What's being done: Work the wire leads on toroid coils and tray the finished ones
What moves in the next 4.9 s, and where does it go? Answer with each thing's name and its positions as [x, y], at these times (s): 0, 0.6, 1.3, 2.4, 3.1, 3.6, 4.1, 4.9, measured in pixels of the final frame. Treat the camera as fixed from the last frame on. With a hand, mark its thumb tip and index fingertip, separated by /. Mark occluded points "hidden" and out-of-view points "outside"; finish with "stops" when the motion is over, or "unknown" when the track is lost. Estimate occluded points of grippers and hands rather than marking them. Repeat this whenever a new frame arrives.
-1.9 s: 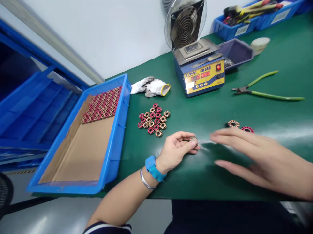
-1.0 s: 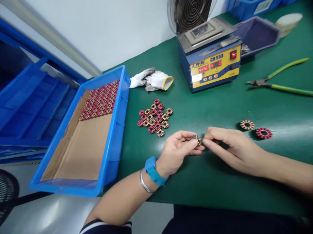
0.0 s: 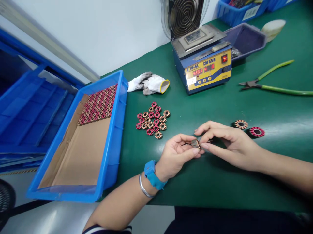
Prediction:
left hand: [203, 152]/[195, 141] [206, 155]/[192, 144] [207, 158]/[194, 145] [206, 153]/[195, 141] [208, 157]/[195, 142] [211, 163]/[197, 144] [205, 157]/[201, 146] [203, 153]/[194, 143]
right hand: [202, 146]/[202, 149] [208, 151]/[204, 145] [208, 139]/[213, 145] [204, 147]/[203, 148] [206, 153]/[204, 148] [204, 146]/[209, 152] [201, 147]/[208, 152] [203, 151]/[204, 154]

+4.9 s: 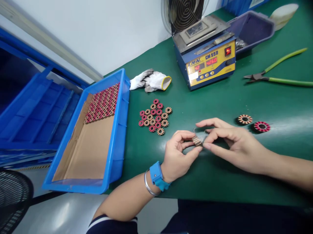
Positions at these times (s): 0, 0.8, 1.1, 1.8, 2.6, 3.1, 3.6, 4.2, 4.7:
copper-wound toroid coil with wire leads: [197, 141] [198, 144] [199, 144] [198, 143] [195, 153] [192, 153] [191, 151] [190, 144] [188, 144]
left hand: [205, 148]/[196, 138] [210, 154]/[197, 142] [211, 154]/[197, 142] [208, 151]/[197, 139] [209, 163]/[203, 155] [208, 155]/[202, 157] [206, 151]/[200, 152] [198, 141]/[195, 145] [198, 140]/[194, 144]
right hand: [204, 146]/[206, 149] [204, 141]/[206, 146] [206, 140]/[208, 144] [210, 143]/[203, 145] [211, 153]/[214, 159] [210, 151]/[212, 157] [205, 148]/[208, 155] [203, 145]/[189, 143] [204, 147]/[191, 144]

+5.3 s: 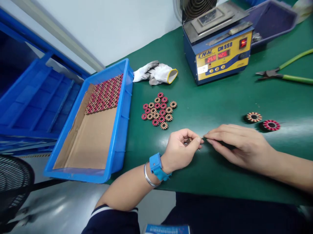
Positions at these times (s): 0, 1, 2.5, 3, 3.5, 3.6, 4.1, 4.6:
left hand: [206, 139]/[200, 142] [204, 142]/[202, 146] [211, 146]/[209, 151] unknown
right hand: [210, 141]/[203, 142] [209, 143]/[206, 146] [210, 146]/[203, 150] unknown

